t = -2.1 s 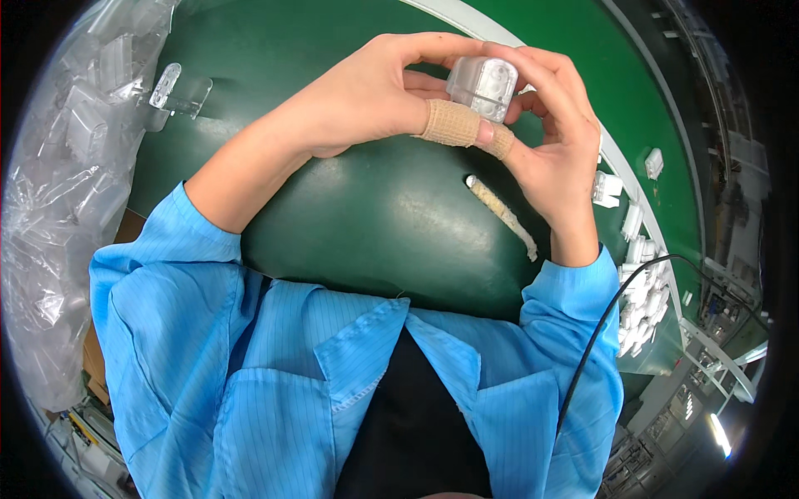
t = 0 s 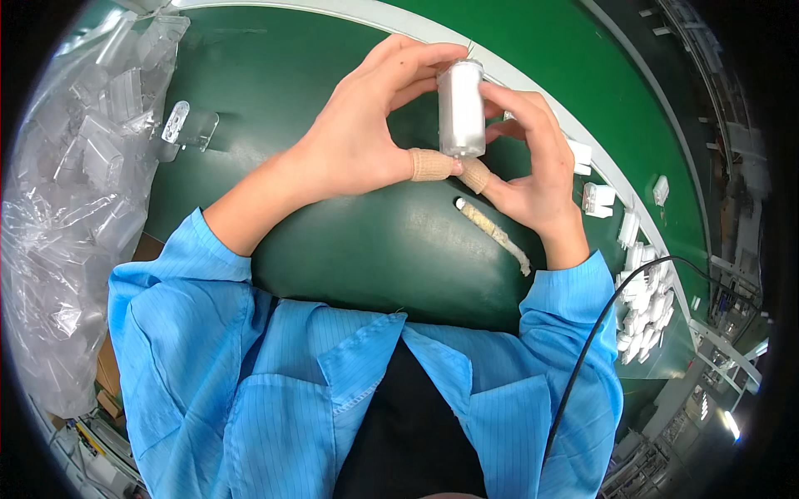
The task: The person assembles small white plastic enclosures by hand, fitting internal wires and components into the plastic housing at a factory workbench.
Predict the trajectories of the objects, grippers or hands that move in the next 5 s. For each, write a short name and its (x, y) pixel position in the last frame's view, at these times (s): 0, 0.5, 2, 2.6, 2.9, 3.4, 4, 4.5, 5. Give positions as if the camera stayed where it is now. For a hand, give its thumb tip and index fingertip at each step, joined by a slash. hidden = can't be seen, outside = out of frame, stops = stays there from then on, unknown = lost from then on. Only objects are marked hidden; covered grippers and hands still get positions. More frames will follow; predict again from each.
white wired module in clear housing: (462, 109) (471, 122) (473, 142) (488, 124) (475, 122) (465, 141) (455, 145) (466, 141) (469, 121)
left hand: (450, 170)/(470, 52) (463, 190)/(471, 66) (449, 168)/(492, 88) (461, 180)/(481, 71) (463, 142)/(485, 77) (459, 157)/(467, 111) (461, 158)/(465, 120) (464, 149)/(468, 118) (461, 125)/(469, 103)
right hand: (463, 151)/(477, 85) (471, 164)/(474, 113) (473, 179)/(501, 98) (462, 189)/(519, 91) (480, 178)/(515, 103) (504, 138)/(497, 107) (492, 149)/(488, 120) (496, 126)/(486, 112) (523, 110)/(489, 95)

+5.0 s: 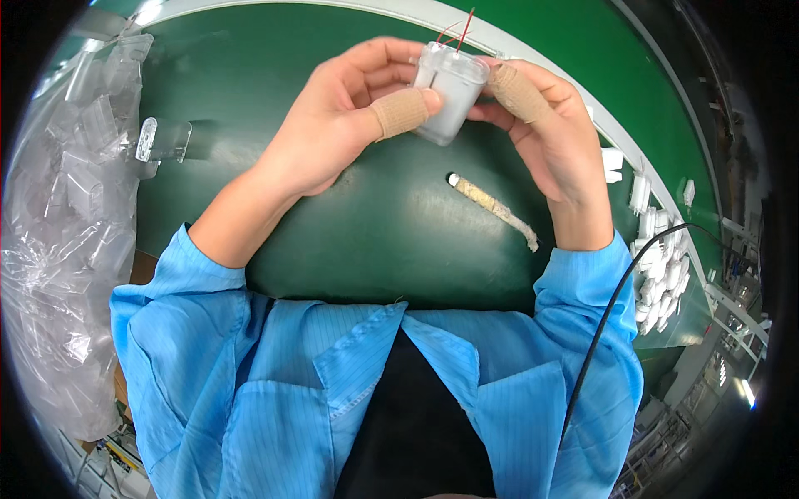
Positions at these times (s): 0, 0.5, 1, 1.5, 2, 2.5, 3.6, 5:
white wired module in clear housing: (447, 92) (451, 92) (461, 103) (471, 126) (476, 127) (467, 96) (459, 98) (458, 108)
left hand: (437, 98)/(446, 73) (424, 119)/(434, 82) (447, 171)/(464, 49) (447, 185)/(475, 71) (460, 182)/(495, 102) (453, 157)/(479, 69) (435, 143)/(479, 42) (444, 154)/(485, 66)
right hand: (506, 73)/(466, 62) (468, 139)/(461, 36) (460, 188)/(488, 39) (461, 202)/(492, 56) (464, 213)/(500, 59) (485, 147)/(489, 39) (458, 153)/(489, 42) (456, 166)/(475, 58)

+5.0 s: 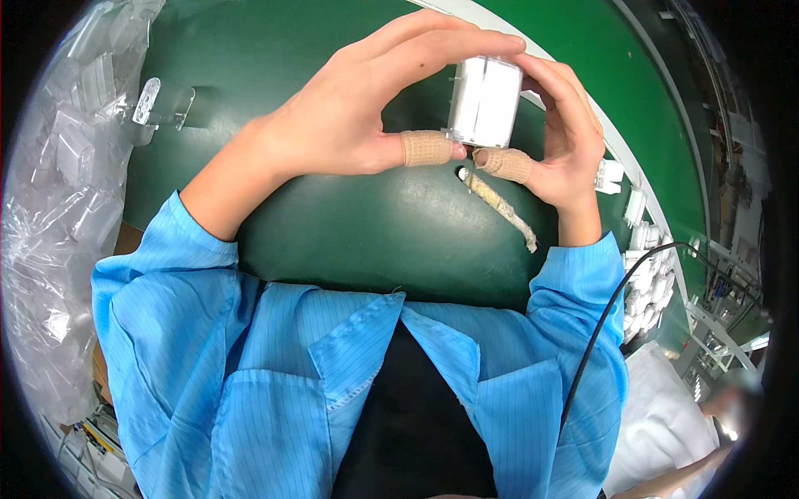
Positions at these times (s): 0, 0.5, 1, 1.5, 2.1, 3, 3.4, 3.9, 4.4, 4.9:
white wired module in clear housing: (484, 102) (488, 106) (489, 102) (483, 89) (472, 101) (605, 59) (610, 62) (625, 73) stops
clear plastic housing: (164, 104) (164, 104) (164, 104) (164, 104) (164, 104) (164, 104) (179, 92) (379, 22) (420, 14) (442, 35)
white plastic insert with wires: hidden hidden hidden hidden hidden outside outside (474, 29) (548, 66) (577, 41)
left hand: (463, 146)/(525, 65) (452, 148)/(521, 79) (464, 139)/(518, 67) (457, 111)/(491, 44) (465, 108)/(473, 47) (279, 102)/(279, 17) (180, 103)/(171, 43) (352, 2)/outside (451, 48)/(458, 32) (430, 68)/(448, 19)
right hand: (470, 160)/(505, 56) (464, 158)/(512, 56) (473, 154)/(515, 52) (495, 104)/(486, 67) (447, 172)/(494, 50) (605, 51)/(628, 43) outside (523, 32)/(510, 31) (527, 57)/(515, 33) (559, 47)/(557, 21)

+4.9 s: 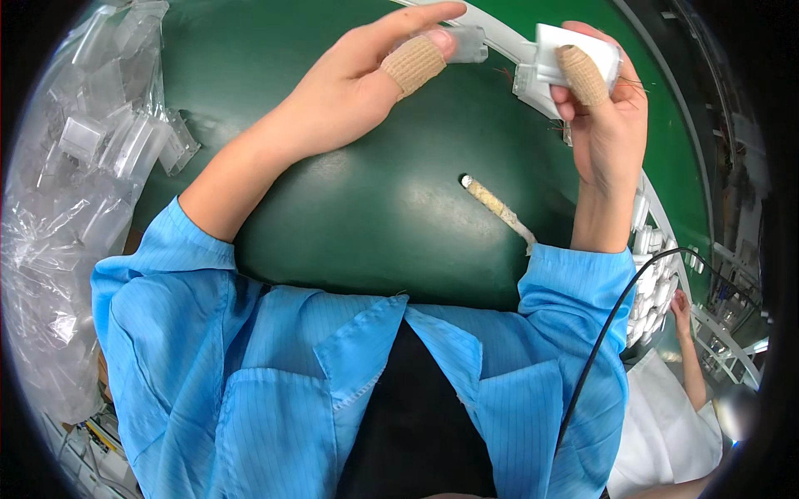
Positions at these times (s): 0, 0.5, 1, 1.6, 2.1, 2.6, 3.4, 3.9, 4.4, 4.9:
clear plastic housing: (447, 45) (445, 86) (442, 70) (446, 91) (449, 81) (462, 83) (457, 75) (476, 83) stops
white plastic insert with wires: (577, 60) (535, 83) (536, 74) (513, 88) (520, 79) (511, 76) (476, 68) (480, 62) (470, 83) (466, 82)
left hand: (436, 79)/(452, 29) (445, 116)/(466, 58) (462, 107)/(459, 63) (466, 121)/(472, 87) (469, 113)/(474, 81) (472, 119)/(479, 78) (476, 103)/(478, 62) (467, 144)/(494, 18) (468, 127)/(476, 46) (466, 129)/(472, 45)
right hand: (561, 57)/(559, 30) (520, 83)/(517, 44) (523, 74)/(522, 37) (511, 83)/(507, 48) (503, 79)/(509, 47) (521, 66)/(522, 37) (542, 45)/(508, 33) (518, 52)/(477, 38) (451, 125)/(473, 37) (456, 125)/(477, 40)

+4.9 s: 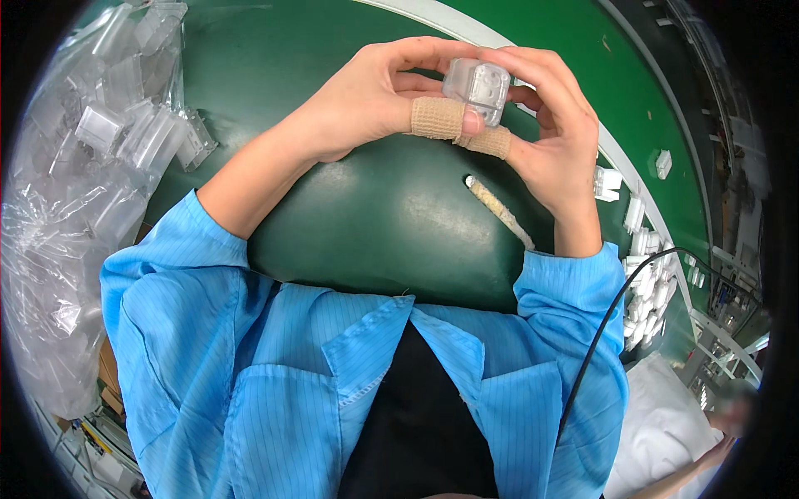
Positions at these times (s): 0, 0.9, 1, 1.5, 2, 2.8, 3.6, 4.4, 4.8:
clear plastic housing: (477, 90) (479, 93) (474, 79) (474, 76) (471, 73) (473, 80) (475, 90) (480, 83) (465, 71)
white plastic insert with wires: (474, 87) (477, 90) (473, 78) (474, 75) (470, 72) (471, 79) (472, 86) (480, 82) (466, 71)
tape-wrapped stick tool: (502, 211) (502, 211) (502, 211) (537, 199) (555, 178) (605, 107) (569, 55) (600, 120) (644, 150)
left hand: (472, 131)/(477, 55) (473, 118)/(479, 54) (470, 108)/(471, 43) (471, 98)/(474, 47) (470, 93)/(472, 41) (474, 105)/(470, 45) (478, 119)/(469, 53) (459, 102)/(468, 48) (454, 89)/(457, 25)
right hand: (462, 129)/(483, 51) (465, 135)/(491, 52) (507, 154)/(541, 94) (536, 207)/(538, 193) (539, 191)/(547, 181) (579, 110)/(596, 77) (551, 72)/(541, 40) (543, 119)/(582, 83) (645, 170)/(620, 140)

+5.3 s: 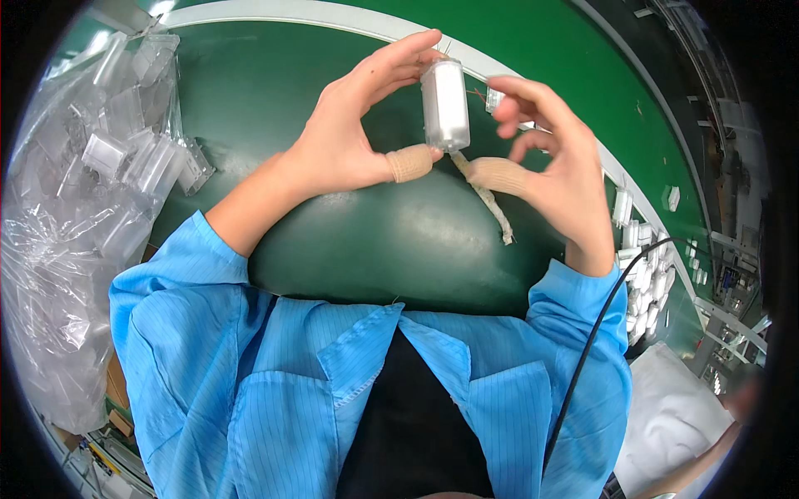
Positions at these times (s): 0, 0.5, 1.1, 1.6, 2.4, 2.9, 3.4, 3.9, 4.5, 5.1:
clear plastic housing: (446, 106) (458, 90) (442, 108) (438, 117) (436, 114) (439, 114) (439, 125) (441, 103) stops
white plastic insert with wires: (447, 105) (459, 88) (445, 107) (441, 115) (438, 114) (442, 113) (442, 123) (444, 100) (440, 110) (443, 109)
left hand: (432, 153)/(439, 35) (442, 123)/(423, 46) (442, 127)/(442, 92) (437, 134)/(440, 94) (436, 133)/(445, 88) (443, 135)/(448, 91) (439, 143)/(447, 102) (435, 117)/(436, 81) (431, 103)/(443, 102) (425, 126)/(444, 97)
right hand: (476, 175)/(491, 95) (469, 111)/(483, 62) (489, 105)/(478, 80) (479, 121)/(476, 93) (473, 127)/(472, 88) (471, 138)/(472, 92) (470, 147)/(476, 101) (478, 114)/(474, 75) (478, 107)/(471, 82) (461, 137)/(451, 71)

